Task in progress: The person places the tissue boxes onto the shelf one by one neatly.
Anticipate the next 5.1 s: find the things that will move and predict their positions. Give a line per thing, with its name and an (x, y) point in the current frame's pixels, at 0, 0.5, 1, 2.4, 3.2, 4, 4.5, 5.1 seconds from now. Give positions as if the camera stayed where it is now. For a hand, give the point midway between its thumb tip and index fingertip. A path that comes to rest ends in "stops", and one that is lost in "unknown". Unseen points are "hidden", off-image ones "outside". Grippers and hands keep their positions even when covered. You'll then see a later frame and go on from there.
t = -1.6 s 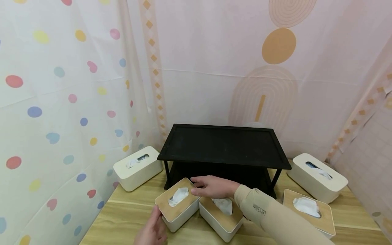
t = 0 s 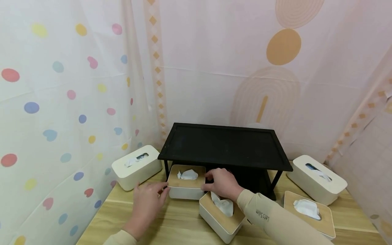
white tissue box with wooden lid: (187, 181) (187, 178) (187, 176) (185, 173) stops
left hand: (161, 185) (163, 186) (164, 184) (160, 180) (161, 180) (168, 182) (182, 188) (192, 194)
right hand: (194, 182) (194, 181) (195, 179) (195, 176) (195, 176) (212, 175) (233, 185) (238, 204)

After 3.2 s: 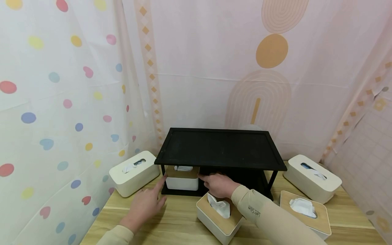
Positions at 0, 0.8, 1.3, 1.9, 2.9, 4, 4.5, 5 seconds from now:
white tissue box with wooden lid: (220, 215) (220, 215) (220, 215) (220, 215) (219, 209) (221, 204) (221, 204) (223, 196)
left hand: (158, 185) (166, 186) (179, 192) (190, 197) (191, 202) (194, 201) (195, 203) (198, 196)
right hand: (193, 180) (209, 177) (229, 186) (236, 206) (230, 200) (228, 200) (228, 200) (229, 195)

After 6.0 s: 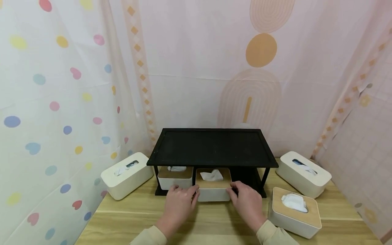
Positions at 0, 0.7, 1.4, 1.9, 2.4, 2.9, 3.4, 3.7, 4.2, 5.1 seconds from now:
left hand: (190, 189) (190, 191) (189, 188) (188, 188) (188, 188) (188, 188) (188, 188) (191, 189) (214, 197) (255, 214)
right hand: (219, 187) (219, 185) (217, 186) (216, 187) (216, 187) (216, 187) (216, 187) (217, 184) (254, 178) (292, 191)

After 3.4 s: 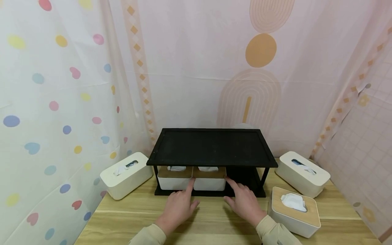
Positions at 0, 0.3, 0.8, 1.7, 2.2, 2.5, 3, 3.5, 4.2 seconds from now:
white tissue box with wooden lid: (294, 211) (294, 211) (294, 211) (289, 209) (261, 207) (245, 204) (245, 203) (245, 203) (248, 191)
left hand: (188, 188) (190, 189) (214, 196) (255, 213) (238, 210) (223, 209) (218, 208) (218, 207) (225, 200)
right hand: (215, 187) (217, 184) (254, 177) (291, 190) (262, 191) (250, 196) (253, 201) (253, 199) (254, 191)

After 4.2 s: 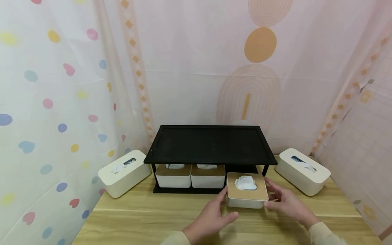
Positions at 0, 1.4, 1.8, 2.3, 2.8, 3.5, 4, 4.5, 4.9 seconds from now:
white tissue box with wooden lid: (247, 189) (245, 184) (245, 182) (244, 179) (244, 178) (243, 176) stops
left hand: (224, 198) (224, 205) (224, 200) (223, 195) (224, 192) (224, 189) stops
right hand: (253, 189) (250, 188) (251, 183) (249, 182) (248, 181) stops

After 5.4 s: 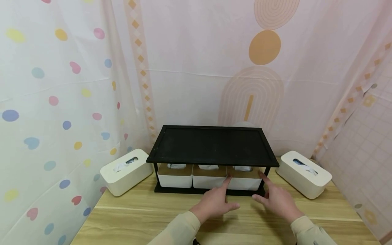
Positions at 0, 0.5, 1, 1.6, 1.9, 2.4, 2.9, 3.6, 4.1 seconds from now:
long cream tissue box: (127, 171) (127, 171) (127, 171) (127, 171) (127, 171) (127, 171) (126, 171) (123, 183) (125, 204)
left hand: (225, 188) (221, 188) (208, 190) (185, 194) (169, 191) (139, 179) (121, 168) (108, 183) (107, 200)
right hand: (245, 183) (240, 185) (234, 187) (221, 188) (206, 189) (172, 191) (157, 189) (161, 191) (156, 196)

